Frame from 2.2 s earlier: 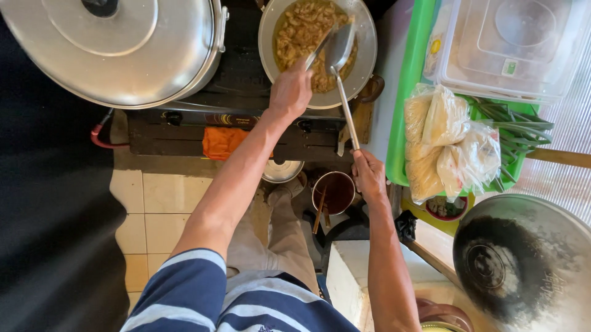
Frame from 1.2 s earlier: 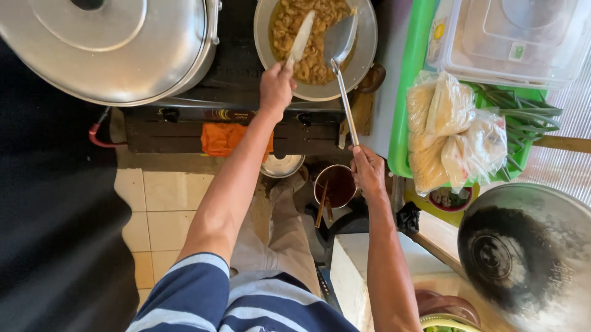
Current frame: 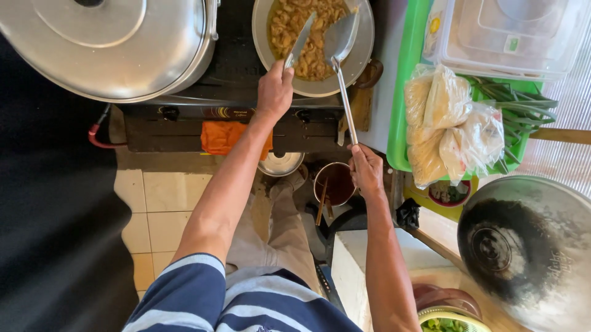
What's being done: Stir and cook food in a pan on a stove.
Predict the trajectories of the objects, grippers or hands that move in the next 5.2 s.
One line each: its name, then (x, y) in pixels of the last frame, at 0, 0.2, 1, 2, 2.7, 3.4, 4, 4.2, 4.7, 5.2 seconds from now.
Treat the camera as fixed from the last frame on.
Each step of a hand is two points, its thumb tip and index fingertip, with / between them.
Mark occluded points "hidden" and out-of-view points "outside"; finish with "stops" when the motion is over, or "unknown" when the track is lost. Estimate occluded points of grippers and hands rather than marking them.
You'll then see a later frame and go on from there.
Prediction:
small kitchen knife: (296, 50) (307, 33) (293, 78) (319, 56) (320, 50) (298, 36) (318, 70) (304, 77) (308, 39) (291, 57)
long-handled metal spatula: (343, 88) (339, 87) (360, 98) (352, 100) (359, 95) (358, 99) (367, 93) (366, 90) (355, 99) (361, 93)
left hand: (291, 68)/(287, 65) (294, 51)/(304, 58) (283, 101)/(290, 102) (308, 91)/(304, 73) (307, 78)/(308, 61) (287, 54)/(297, 51) (302, 81)/(311, 89) (289, 93)/(298, 94) (293, 51)/(292, 58) (281, 66)/(282, 68)
right hand: (357, 145)/(348, 147) (355, 148)/(347, 149) (368, 160)/(358, 159) (364, 168)/(353, 167) (367, 166)/(357, 165) (365, 168)/(356, 166) (371, 164)/(362, 162) (373, 162)/(364, 161) stops

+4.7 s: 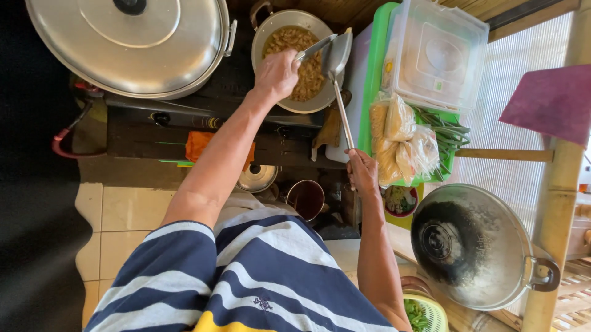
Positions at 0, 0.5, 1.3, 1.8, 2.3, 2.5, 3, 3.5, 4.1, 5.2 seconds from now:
small kitchen knife: (308, 52) (292, 66) (290, 58) (303, 67) (301, 71) (327, 82) (291, 57) (297, 63) (289, 65) (289, 83)
left hand: (297, 59)/(295, 66) (284, 72)/(283, 75) (281, 79)/(278, 66) (292, 92)/(294, 74) (294, 91)/(296, 81) (311, 101)/(315, 87) (286, 77)/(285, 64) (287, 73)/(289, 69) (283, 84)/(280, 74) (284, 97)/(282, 87)
right hand: (352, 149)/(345, 151) (355, 149)/(348, 150) (350, 152)/(351, 145) (344, 160)/(350, 154) (344, 160)/(352, 157) (342, 159)/(350, 156) (342, 158)/(351, 154) (344, 156)/(350, 149) (344, 154)/(350, 146) (342, 151)/(349, 142)

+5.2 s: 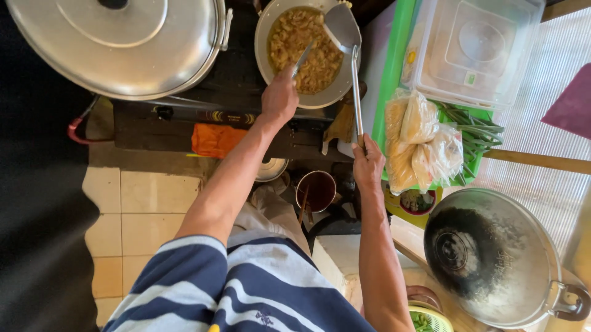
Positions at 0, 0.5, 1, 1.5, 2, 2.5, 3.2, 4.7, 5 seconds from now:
small kitchen knife: (299, 64) (304, 20) (295, 31) (285, 57) (285, 61) (300, 29) (318, 59) (307, 46) (322, 52)
long-handled metal spatula: (356, 79) (355, 78) (351, 79) (351, 81) (355, 79) (352, 83) (340, 94) (351, 89) (345, 90)
left hand: (293, 81)/(291, 68) (300, 48)/(297, 27) (288, 56)/(283, 38) (278, 71)/(275, 61) (279, 74)/(277, 64) (290, 54)/(289, 34) (307, 81)/(305, 65) (301, 64)/(298, 51) (308, 67)/(313, 69)
right hand: (354, 143)/(363, 134) (355, 142)/(363, 133) (352, 143)/(359, 136) (353, 144)/(360, 136) (355, 142)/(363, 134) (353, 147)/(360, 137) (340, 157)/(347, 151) (347, 153)/(344, 148) (345, 154)/(343, 148)

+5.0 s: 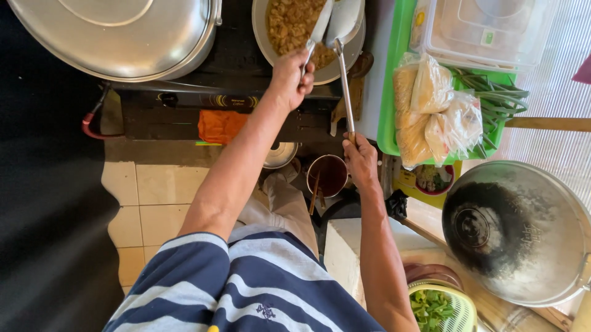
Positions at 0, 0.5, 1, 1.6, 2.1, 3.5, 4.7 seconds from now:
small kitchen knife: (317, 34) (309, 18) (282, 41) (311, 31) (319, 22) (298, 21) (295, 33)
long-handled metal spatula: (344, 74) (341, 75) (354, 69) (358, 78) (354, 82) (361, 78) (359, 79)
left hand: (303, 51)/(308, 54) (301, 35)/(299, 20) (274, 51)/(272, 47) (296, 57)/(297, 45) (309, 48)/(304, 23) (286, 50)/(284, 31) (289, 60)/(284, 44)
right hand: (346, 141)/(344, 135) (352, 140)/(353, 135) (365, 134)/(371, 126) (351, 140)/(343, 136) (349, 140)/(342, 138) (357, 139)/(347, 137) (352, 140)/(346, 135)

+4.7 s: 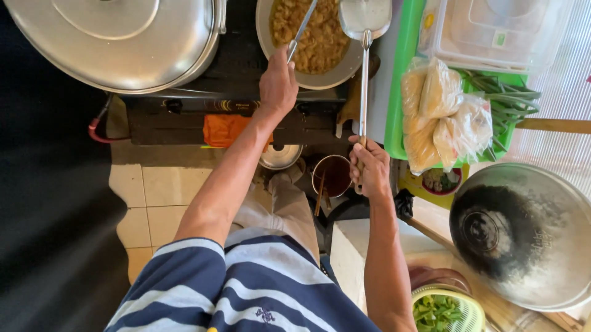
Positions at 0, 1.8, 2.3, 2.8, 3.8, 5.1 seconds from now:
small kitchen knife: (298, 33) hidden (273, 83) (242, 37) (210, 82) (210, 82)
long-handled metal spatula: (365, 81) (359, 102) (356, 103) (338, 92) (235, 54) (267, 123)
right hand: (357, 144)/(351, 139) (355, 159)/(351, 154) (350, 159)/(345, 152) (335, 145)/(329, 135) (259, 131)/(256, 122) (350, 172)/(353, 165)

